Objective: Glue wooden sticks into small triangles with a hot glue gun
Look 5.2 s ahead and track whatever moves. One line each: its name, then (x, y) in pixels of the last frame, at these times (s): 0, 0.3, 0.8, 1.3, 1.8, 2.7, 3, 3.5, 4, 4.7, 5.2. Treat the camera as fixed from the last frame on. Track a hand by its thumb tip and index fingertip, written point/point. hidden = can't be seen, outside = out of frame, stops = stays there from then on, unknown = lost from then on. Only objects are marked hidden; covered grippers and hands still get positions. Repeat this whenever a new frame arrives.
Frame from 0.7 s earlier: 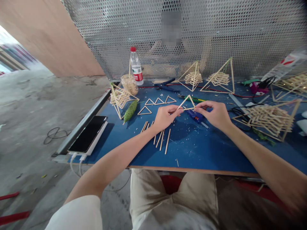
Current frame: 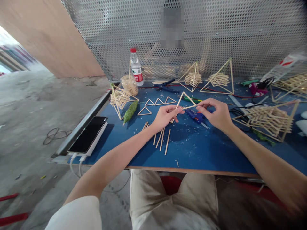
wooden stick triangle: (185, 102) (186, 104) (191, 112) (191, 113) (190, 114) (190, 118) (190, 118) (187, 118) (188, 111) (188, 109) (189, 105)
left hand: (183, 109)/(183, 110) (184, 110)/(184, 111) (185, 113)/(186, 116) (185, 114)/(186, 117) (183, 113)/(184, 117) (184, 115)/(183, 120) (185, 115)/(182, 120) (184, 112)/(180, 117) (182, 109)/(181, 114) (183, 110)/(184, 107) (186, 113)/(185, 114)
right hand: (197, 107)/(197, 108) (195, 109)/(196, 109) (199, 107)/(196, 99) (196, 108)/(195, 105) (194, 112)/(193, 111) (197, 112)/(194, 111) (198, 113)/(193, 110) (196, 123)/(191, 112) (201, 106)/(196, 98) (198, 105)/(197, 106) (199, 103)/(198, 103)

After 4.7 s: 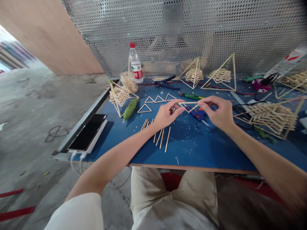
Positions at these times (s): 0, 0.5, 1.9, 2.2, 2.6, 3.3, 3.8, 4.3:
wooden stick triangle: (189, 106) (190, 102) (189, 100) (189, 99) (178, 95) (143, 107) (155, 103) (159, 110)
left hand: (184, 108)/(184, 104) (186, 110)/(185, 112) (180, 106)/(181, 110) (180, 106)/(180, 109) (170, 101)/(171, 104) (141, 113)/(136, 114) (151, 108)/(145, 111) (154, 112)/(149, 116)
right hand: (199, 102)/(198, 103) (200, 100)/(199, 100) (196, 103)/(196, 104) (197, 103)/(196, 104) (198, 102)/(194, 101) (197, 105)/(194, 104) (197, 106)/(193, 105) (196, 107)/(192, 108)

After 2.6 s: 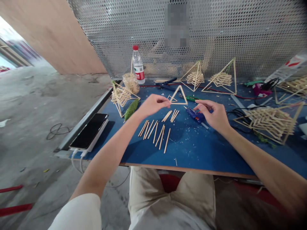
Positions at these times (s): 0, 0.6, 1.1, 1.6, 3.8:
wooden stick triangle: (179, 97) (144, 108) (156, 105) (160, 111) (161, 108)
left hand: (171, 103)/(171, 106) (142, 114)/(137, 114) (152, 110)/(146, 112) (154, 113)/(150, 117) unknown
right hand: (198, 105)/(194, 103) (197, 107)/(194, 107) (197, 109)/(193, 107) (196, 109)/(192, 110) (195, 110)/(193, 113)

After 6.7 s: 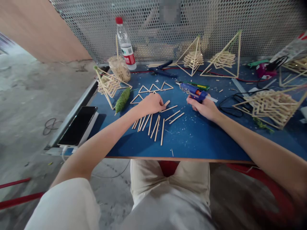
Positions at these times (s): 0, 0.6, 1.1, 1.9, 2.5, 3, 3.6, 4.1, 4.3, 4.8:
blue hot glue gun: (194, 92) (195, 89) (195, 84) (195, 81) (189, 88) stops
short wooden stick: (166, 104) (167, 106) (170, 102) stops
short wooden stick: (167, 103) (171, 107) (173, 98) (189, 101) (180, 105) stops
short wooden stick: (167, 104) (171, 108) (173, 99) (186, 113) stops
left hand: (164, 107)/(162, 111) (165, 112)/(161, 114) (170, 103)/(169, 106) (172, 102)/(174, 102) (172, 101)/(173, 103) (175, 103)/(174, 105) (173, 103)/(174, 107) stops
right hand: (184, 99)/(188, 102) (184, 95)/(188, 99) (184, 91)/(188, 94) (188, 83)/(189, 90) (192, 88)/(188, 98) (195, 85)/(192, 100) (195, 85)/(194, 101) (199, 84)/(196, 102) (199, 84)/(196, 102) (193, 87)/(197, 102)

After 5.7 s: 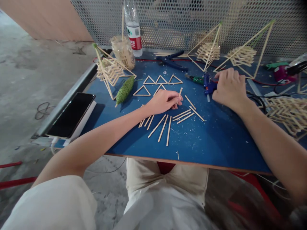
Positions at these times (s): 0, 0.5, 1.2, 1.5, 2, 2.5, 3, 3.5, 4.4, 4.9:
short wooden stick: (190, 102) (190, 102) (194, 91) (192, 85) (194, 88) (191, 93) (191, 93) (190, 93) stops
right hand: (217, 88)/(217, 77) (192, 105)/(195, 103) (197, 93)/(195, 94) (191, 90)/(190, 87) (192, 90)/(189, 94) (190, 93)/(188, 98) (191, 93)/(189, 99) (190, 94)/(187, 100) (190, 97)/(187, 102) (191, 97)/(187, 103)

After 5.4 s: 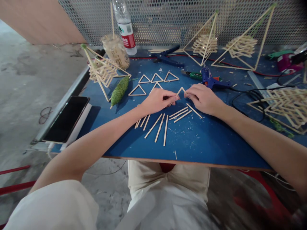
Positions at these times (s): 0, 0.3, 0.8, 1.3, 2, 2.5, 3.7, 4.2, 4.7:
short wooden stick: (185, 92) (185, 92) (186, 93) (185, 89) (185, 91) (190, 91) (187, 93) (190, 94) (191, 95)
short wooden stick: (194, 111) (194, 111) (194, 111) (193, 109) (181, 101) (184, 101) stops
left hand: (178, 98)/(177, 104) (178, 96)/(178, 102) (177, 96)/(178, 99) (176, 93)/(178, 94) (177, 92)/(180, 93) (177, 101)/(178, 99) (176, 101)/(175, 102) stops
right hand: (187, 94)/(183, 99) (185, 97)/(183, 97) (188, 95)/(188, 92) (197, 111)/(198, 110) (187, 95)/(185, 90) (187, 95)/(185, 97) (187, 96)/(185, 98) (189, 99)/(192, 101) (191, 105)/(193, 104)

